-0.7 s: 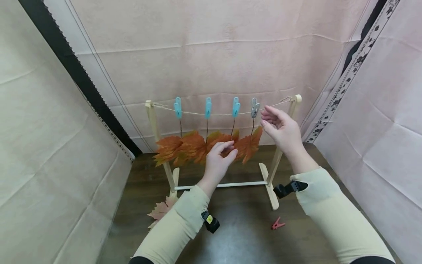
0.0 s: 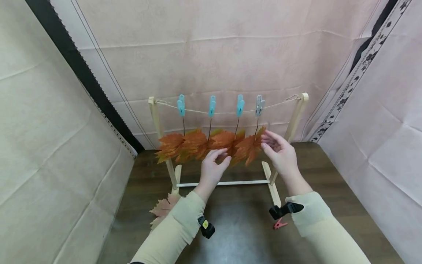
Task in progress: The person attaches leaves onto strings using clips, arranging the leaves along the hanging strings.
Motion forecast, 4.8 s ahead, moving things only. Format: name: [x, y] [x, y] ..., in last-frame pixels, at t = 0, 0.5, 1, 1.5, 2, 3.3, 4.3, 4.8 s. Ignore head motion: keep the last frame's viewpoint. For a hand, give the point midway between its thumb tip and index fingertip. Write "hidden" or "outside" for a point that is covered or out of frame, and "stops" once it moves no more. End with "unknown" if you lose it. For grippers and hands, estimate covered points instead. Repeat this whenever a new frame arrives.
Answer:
red clothespin: [280, 224] [280, 224] [280, 224] [280, 224] [280, 224] [278, 223] [265, 218] [265, 217]
orange maple leaf: [164, 208] [164, 208] [164, 208] [164, 208] [164, 208] [180, 218] [173, 216] [195, 217]
left hand: [228, 153] [222, 163] [216, 175] [208, 186] [190, 191] [190, 200] [192, 203] [200, 198]
right hand: [262, 138] [254, 161] [249, 178] [249, 187] [259, 194] [273, 219] [268, 218] [266, 217]

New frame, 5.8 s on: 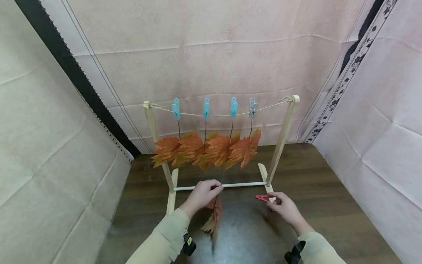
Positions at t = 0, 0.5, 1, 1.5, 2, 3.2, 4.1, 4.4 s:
red clothespin: [264, 198] [270, 180] [276, 161] [282, 144] [284, 130] [286, 92] [281, 99] [278, 99]
orange maple leaf: [214, 219] [221, 199] [236, 190] [245, 174] [248, 166] [262, 151] [267, 148] [266, 146]
left hand: [222, 189] [226, 180] [238, 169] [247, 155] [253, 147] [266, 126] [271, 119] [271, 117]
right hand: [265, 199] [273, 181] [280, 163] [286, 146] [290, 131] [293, 88] [284, 85] [278, 86]

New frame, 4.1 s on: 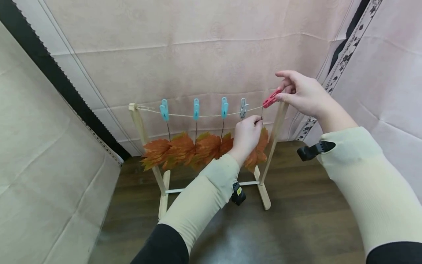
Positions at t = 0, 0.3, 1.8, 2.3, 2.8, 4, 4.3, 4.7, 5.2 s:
orange maple leaf: [258, 149] [258, 147] [256, 151] [257, 154] hidden hidden [264, 139] [262, 137] [260, 141]
left hand: [262, 119] [262, 117] [264, 118] [263, 122] [260, 132] [264, 118] [264, 118] [261, 118] [256, 124]
right hand: [274, 85] [268, 85] [267, 85] [270, 85] [275, 86] [264, 95] [263, 95] [267, 94] [275, 95]

